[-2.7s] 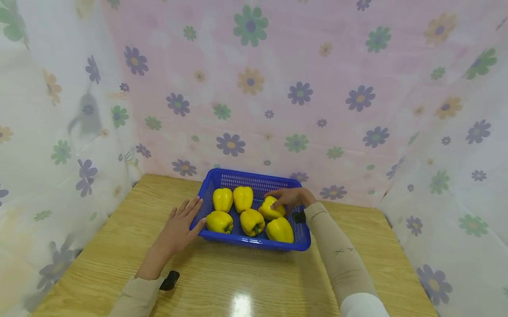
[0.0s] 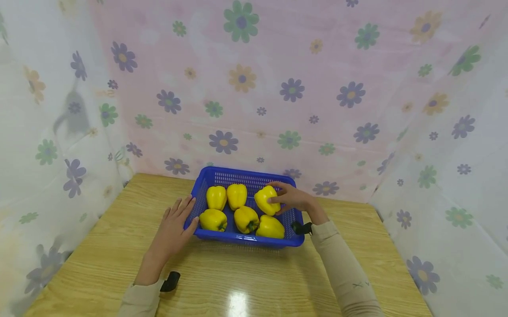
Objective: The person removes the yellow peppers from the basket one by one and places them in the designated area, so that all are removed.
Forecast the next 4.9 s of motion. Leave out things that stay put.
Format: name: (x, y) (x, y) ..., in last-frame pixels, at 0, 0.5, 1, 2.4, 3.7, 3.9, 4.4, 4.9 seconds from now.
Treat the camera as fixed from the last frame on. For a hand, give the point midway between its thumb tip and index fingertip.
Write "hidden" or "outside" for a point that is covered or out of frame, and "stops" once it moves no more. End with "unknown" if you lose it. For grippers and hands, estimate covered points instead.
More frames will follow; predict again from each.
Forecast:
yellow bell pepper: (268, 200) (269, 199) (273, 203) (304, 214) (319, 218) (318, 219) (313, 213) (312, 208)
right hand: (272, 194) (275, 192) (280, 196) (315, 207) (330, 213) (329, 213) (323, 208) (319, 204)

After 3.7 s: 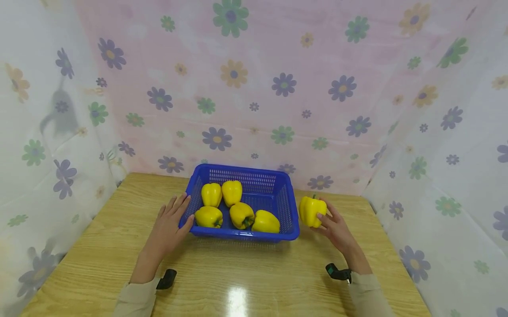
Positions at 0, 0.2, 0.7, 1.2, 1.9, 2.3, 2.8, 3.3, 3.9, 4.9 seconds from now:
yellow bell pepper: (313, 212) (312, 213) (307, 207) (306, 203) stops
right hand: (325, 207) (324, 207) (317, 202) (314, 198) (312, 196) (312, 196) (314, 196) (317, 197) (317, 185) (270, 163)

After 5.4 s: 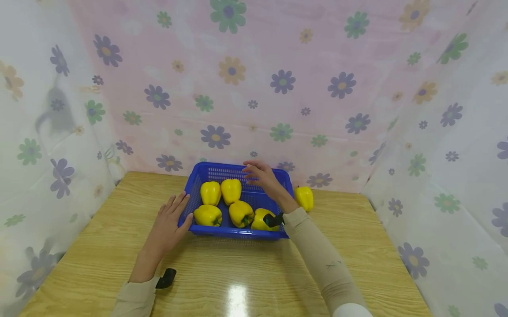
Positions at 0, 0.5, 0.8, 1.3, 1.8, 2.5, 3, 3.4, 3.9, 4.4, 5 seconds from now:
right hand: (250, 165) (242, 174) (241, 179) (240, 182) (236, 184) (235, 188) (235, 187) (234, 185) (236, 186) (235, 184) (235, 182)

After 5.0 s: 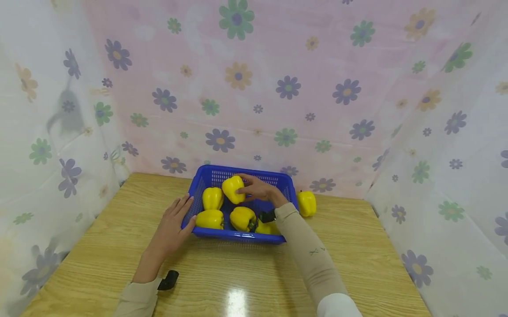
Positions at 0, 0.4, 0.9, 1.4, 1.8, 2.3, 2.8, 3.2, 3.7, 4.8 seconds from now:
yellow bell pepper: (233, 189) (233, 189) (236, 187) (240, 187) (245, 189) (258, 193) (274, 203) (293, 211) (318, 224) (334, 215)
right hand: (238, 185) (238, 185) (241, 183) (247, 181) (251, 183) (266, 187) (283, 195) (302, 204) (328, 219) (342, 211)

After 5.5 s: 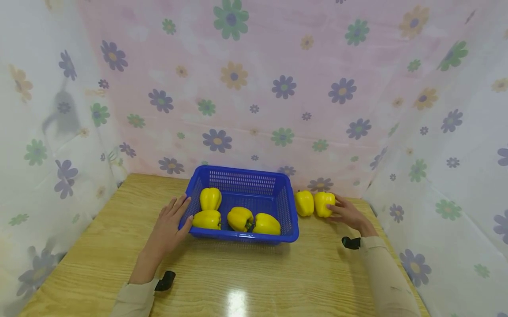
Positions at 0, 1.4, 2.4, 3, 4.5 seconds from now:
right hand: (334, 200) (333, 202) (333, 202) (340, 197) (253, 182)

